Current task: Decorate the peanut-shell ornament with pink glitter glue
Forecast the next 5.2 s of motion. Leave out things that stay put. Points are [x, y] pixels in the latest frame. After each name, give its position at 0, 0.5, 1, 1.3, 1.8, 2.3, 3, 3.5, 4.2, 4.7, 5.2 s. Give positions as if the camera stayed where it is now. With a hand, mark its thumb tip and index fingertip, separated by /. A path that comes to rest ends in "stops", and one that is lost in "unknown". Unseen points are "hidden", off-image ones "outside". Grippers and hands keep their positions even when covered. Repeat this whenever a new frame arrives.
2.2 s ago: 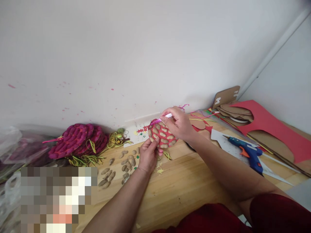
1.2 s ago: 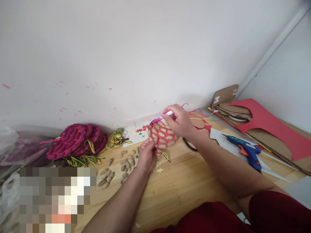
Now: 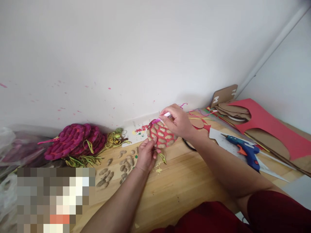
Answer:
white and pink brush pen: [164, 116] [184, 104] [181, 107] [183, 104] [163, 116] [161, 118] [162, 117] [159, 121] stops
right hand: [161, 116]/[162, 117] [181, 103]/[182, 104] [178, 107]/[180, 108] [180, 102]/[181, 104] [161, 114]/[163, 116] [158, 118]/[160, 119] [161, 115]/[162, 117] [157, 120]/[158, 121] stops

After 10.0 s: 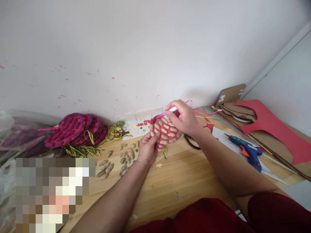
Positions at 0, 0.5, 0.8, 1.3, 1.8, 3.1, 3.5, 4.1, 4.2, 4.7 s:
white and pink brush pen: [167, 113] [165, 116] [166, 114] [169, 111] [186, 96] [190, 102] [182, 115] [180, 119] stops
left hand: [162, 133]/[159, 135] [162, 133]/[159, 135] [162, 133]/[159, 135] [163, 132]/[159, 136] [162, 132]/[160, 135] [163, 132]/[160, 136] [164, 133]/[161, 137] [168, 136]/[164, 139] stops
right hand: [166, 112]/[166, 113] [163, 116]/[164, 117] [163, 114]/[165, 115] [167, 109]/[169, 111] [185, 93]/[186, 95] [191, 97]/[192, 100] [182, 111]/[183, 113] [180, 118]/[179, 118] stops

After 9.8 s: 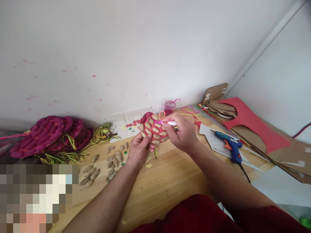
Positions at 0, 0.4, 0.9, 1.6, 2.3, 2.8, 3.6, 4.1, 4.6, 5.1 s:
white and pink brush pen: [166, 123] [168, 120] [167, 119] [168, 119] [165, 123] [182, 100] [174, 99] [175, 99] [159, 120] [158, 122]
right hand: [164, 123]/[164, 124] [166, 120]/[167, 121] [167, 119]/[167, 119] [167, 118]/[166, 119] [163, 123]/[163, 125] [180, 99]/[181, 100] [170, 100]/[172, 101] [173, 97]/[175, 98] [158, 119]/[159, 120] [155, 122]/[155, 122]

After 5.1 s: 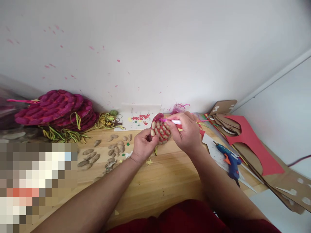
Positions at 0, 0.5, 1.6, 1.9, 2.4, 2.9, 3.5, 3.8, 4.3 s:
right hand: [168, 121]/[168, 121] [169, 121]/[170, 121] [170, 121]/[171, 121] [170, 121]/[171, 122] [171, 122]/[171, 123] [172, 122]/[172, 124] [174, 120]/[174, 122] [175, 120]/[174, 121] [172, 122]/[172, 123]

